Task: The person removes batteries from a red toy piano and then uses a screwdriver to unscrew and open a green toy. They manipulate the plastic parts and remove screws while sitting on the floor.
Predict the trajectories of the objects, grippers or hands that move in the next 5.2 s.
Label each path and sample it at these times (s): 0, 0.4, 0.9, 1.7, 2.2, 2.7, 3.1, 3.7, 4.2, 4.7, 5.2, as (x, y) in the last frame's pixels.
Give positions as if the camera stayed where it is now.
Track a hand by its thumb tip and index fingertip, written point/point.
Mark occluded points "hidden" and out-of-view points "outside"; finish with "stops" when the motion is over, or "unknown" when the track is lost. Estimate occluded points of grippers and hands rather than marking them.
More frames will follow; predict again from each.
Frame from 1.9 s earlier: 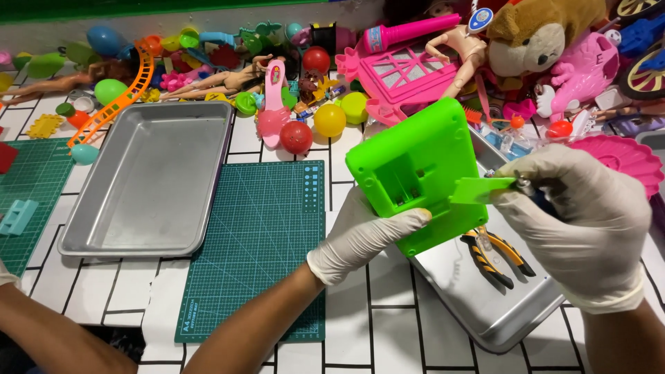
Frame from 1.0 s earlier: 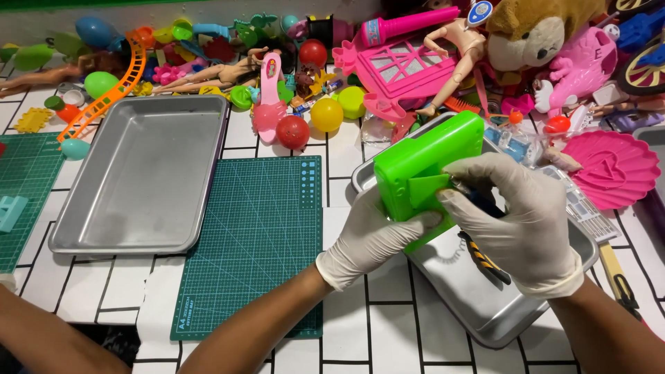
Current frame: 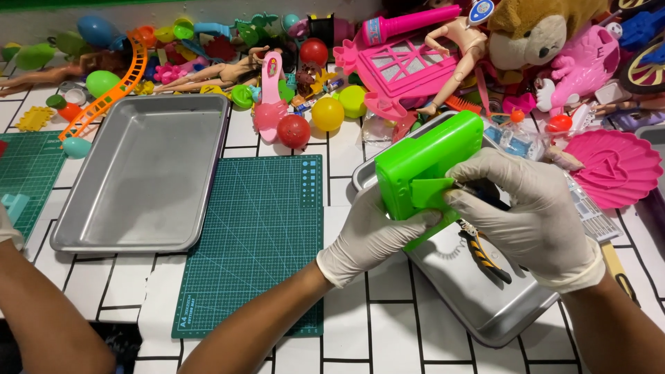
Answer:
green battery cover: (432, 193) (437, 196) (436, 195) (440, 195) (448, 180) (456, 167) (434, 185) (438, 188) (435, 188) (433, 183) (429, 179)
blue-handled screwdriver: (482, 192) (487, 192) (484, 190) (493, 192) (496, 192) (499, 193) (502, 194) (514, 184) (509, 187) (500, 194) (500, 183)
left hand: (437, 215)/(429, 187) (440, 217)/(430, 183) (441, 217)/(431, 183) (442, 217)/(435, 185) (453, 215)/(459, 170) (442, 206)/(448, 165) (437, 212)/(434, 173) (440, 215)/(436, 176) (438, 213)/(433, 177) (437, 208)/(429, 175) (439, 213)/(432, 183)

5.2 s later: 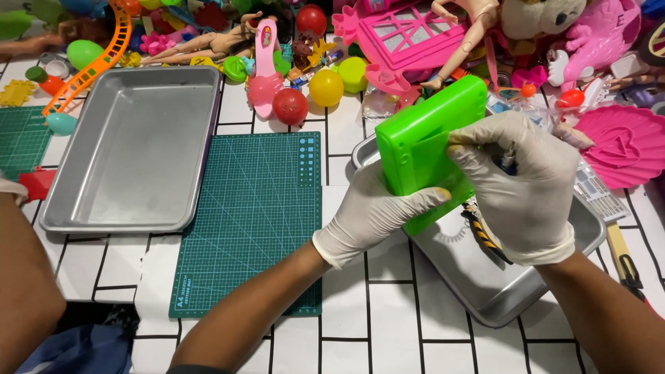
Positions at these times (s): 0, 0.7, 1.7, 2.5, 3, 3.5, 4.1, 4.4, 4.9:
green plastic toy tablet: (429, 151) (373, 100) (220, 110) (207, 274) (195, 293) (270, 260) (223, 297) (204, 303) (237, 259)
green battery cover: (431, 157) (361, 80) (181, 79) (167, 266) (154, 274) (255, 225) (204, 263) (178, 273) (222, 233)
blue-handled screwdriver: (507, 161) (486, 155) hidden hidden hidden hidden (284, 135) (291, 148) (304, 174)
blue and white AA battery: hidden (425, 184) (409, 180) (239, 144) (194, 135) stops
blue and white AA battery: hidden (447, 196) (415, 178) (216, 162) (140, 221) hidden hidden hidden hidden
blue and white AA battery: hidden hidden (483, 175) (483, 175) (483, 175) (489, 156) (248, 148) (184, 155) (185, 137)
left hand: (441, 193)/(434, 161) (388, 127)/(383, 106) (230, 132)/(232, 96) (205, 295)/(198, 285) (186, 319)/(185, 284) (276, 299)/(264, 258) (206, 318)/(203, 282) (193, 333)/(185, 293) (238, 283)/(216, 248)
right hand: (453, 142)/(463, 140) (439, 110)/(421, 86) (416, 180)/(426, 175) (230, 161)/(237, 153) (222, 140)/(239, 143) (499, 161)/(504, 152) (266, 147)/(263, 138) (192, 150)/(194, 138) (270, 187)/(261, 179)

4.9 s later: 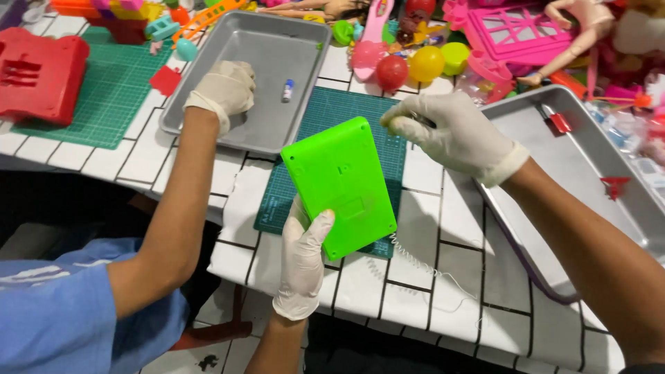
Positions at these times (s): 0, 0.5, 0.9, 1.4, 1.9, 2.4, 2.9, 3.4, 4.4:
green plastic toy tablet: (340, 187) (476, 160) (463, 153) (457, 168) (458, 171) (472, 154) (490, 143) (497, 101) (481, 113)
green battery cover: (332, 160) (480, 134) (467, 126) (456, 149) (457, 148) (474, 131) (497, 109) (490, 84) (475, 112)
blue-handled screwdriver: (424, 122) (541, 179) (532, 164) (517, 165) (520, 167) (542, 158) (560, 134) (563, 177) (544, 180)
left hand: (345, 203)/(315, 178) (477, 158)/(458, 129) (480, 141)/(448, 119) (465, 162)/(438, 135) (475, 159)/(440, 130) (461, 159)/(446, 126) (467, 171)/(463, 144) (505, 144)/(497, 116) (492, 153)/(488, 138)
right hand: (388, 128)/(380, 120) (482, 181)/(493, 155) (475, 164)/(489, 147) (462, 170)/(477, 137) (465, 170)/(479, 146) (495, 161)/(495, 126) (524, 134)/(511, 111) (551, 182)/(551, 168) (531, 178)/(528, 157)

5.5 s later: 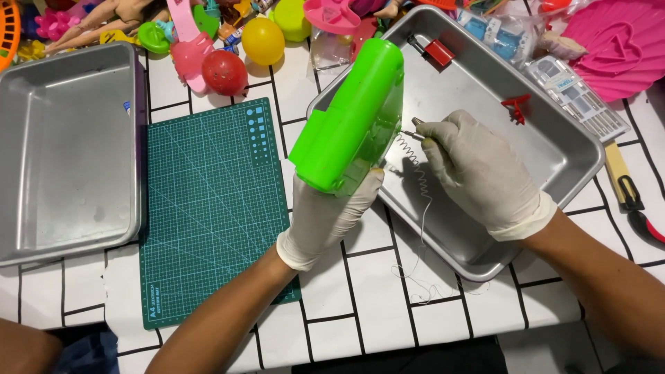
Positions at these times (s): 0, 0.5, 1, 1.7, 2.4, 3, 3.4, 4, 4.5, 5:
green plastic toy tablet: (351, 119) (357, 122) (344, 114) (347, 117) (358, 119) (348, 120) (326, 138) (283, 190) (319, 177) (317, 178)
green battery cover: hidden hidden (358, 131) (362, 131) (355, 121) (349, 111) (315, 96) (274, 180) hidden hidden
blue-handled screwdriver: (431, 143) (432, 147) (433, 145) (435, 147) (423, 128) (421, 113) (422, 109) (413, 131) (406, 131) (464, 131)
left hand: (379, 174)/(360, 142) (384, 176)/(365, 152) (374, 170)/(354, 129) (376, 173)/(357, 130) (371, 166)/(354, 146) (365, 179)/(371, 123) (291, 158)/(347, 107) (226, 198)/(340, 97) (275, 291)/(336, 106) (298, 280)/(337, 100)
right hand: (428, 145)/(420, 131) (426, 156)/(418, 133) (424, 151)/(413, 127) (424, 154)/(423, 128) (426, 146)/(430, 133) (381, 126)/(386, 87) (397, 118)/(379, 47) (467, 113)/(415, 101) (446, 137)/(415, 97) (442, 111)/(389, 101)

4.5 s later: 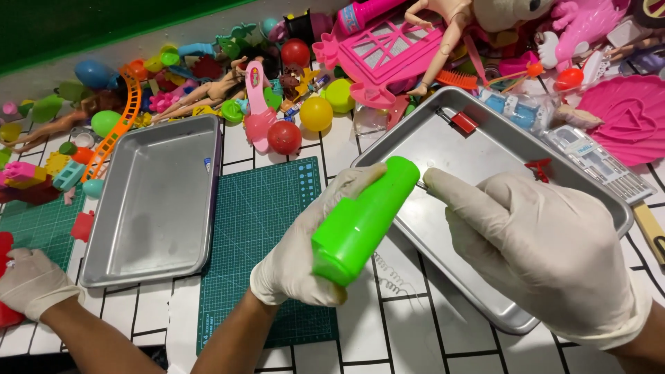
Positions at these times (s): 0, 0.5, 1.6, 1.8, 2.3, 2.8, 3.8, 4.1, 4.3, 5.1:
green plastic toy tablet: (366, 220) (365, 221) (351, 235) (346, 247) (365, 245) (372, 250) (367, 232) stops
green battery cover: hidden hidden (349, 226) (341, 247) (373, 258) hidden hidden hidden hidden hidden
blue-handled screwdriver: (430, 189) (477, 191) (514, 212) (504, 238) (458, 222) (494, 203) (477, 194) (480, 191) (450, 184) (484, 187)
left hand: (335, 297)/(378, 171) (350, 292)/(379, 167) (308, 263)/(367, 153) (298, 262)/(370, 161) (316, 297)/(378, 179) (363, 309)/(380, 195) (347, 317)/(370, 172) (336, 320)/(368, 165) (348, 316)/(377, 167) (354, 305)/(369, 163)
right hand: (463, 194)/(436, 166) (460, 174)/(417, 167) (492, 208)/(486, 182) (497, 239)/(483, 202) (468, 233)/(474, 211) (488, 179)/(474, 180) (466, 197)/(449, 182) (462, 195)/(466, 161) (469, 199)/(460, 176) (466, 202)/(483, 155)

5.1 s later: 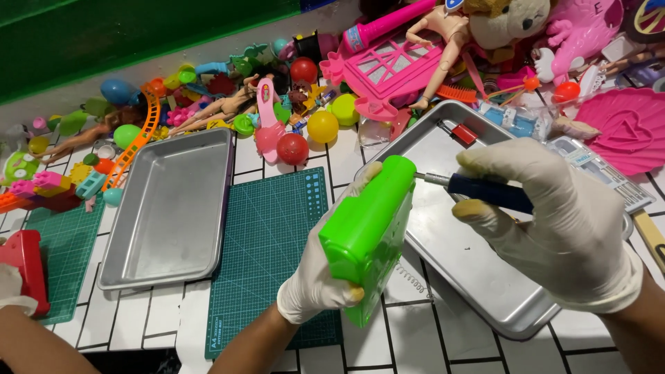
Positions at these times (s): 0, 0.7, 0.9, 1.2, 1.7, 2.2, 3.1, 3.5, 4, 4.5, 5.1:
blue-handled screwdriver: (478, 188) (468, 182) (456, 181) (466, 181) (451, 174) (478, 180) (454, 175) (464, 176) (465, 173) (464, 172) (462, 168)
right hand: (462, 202)/(476, 158) (463, 199)/(462, 159) (467, 189)/(460, 167) (466, 192)/(451, 184) (460, 192)/(455, 175) (465, 188)/(474, 159) (459, 180)/(459, 179) (468, 177)/(466, 159) (484, 176)/(477, 147) (478, 175)/(475, 136) (466, 166)/(458, 158)

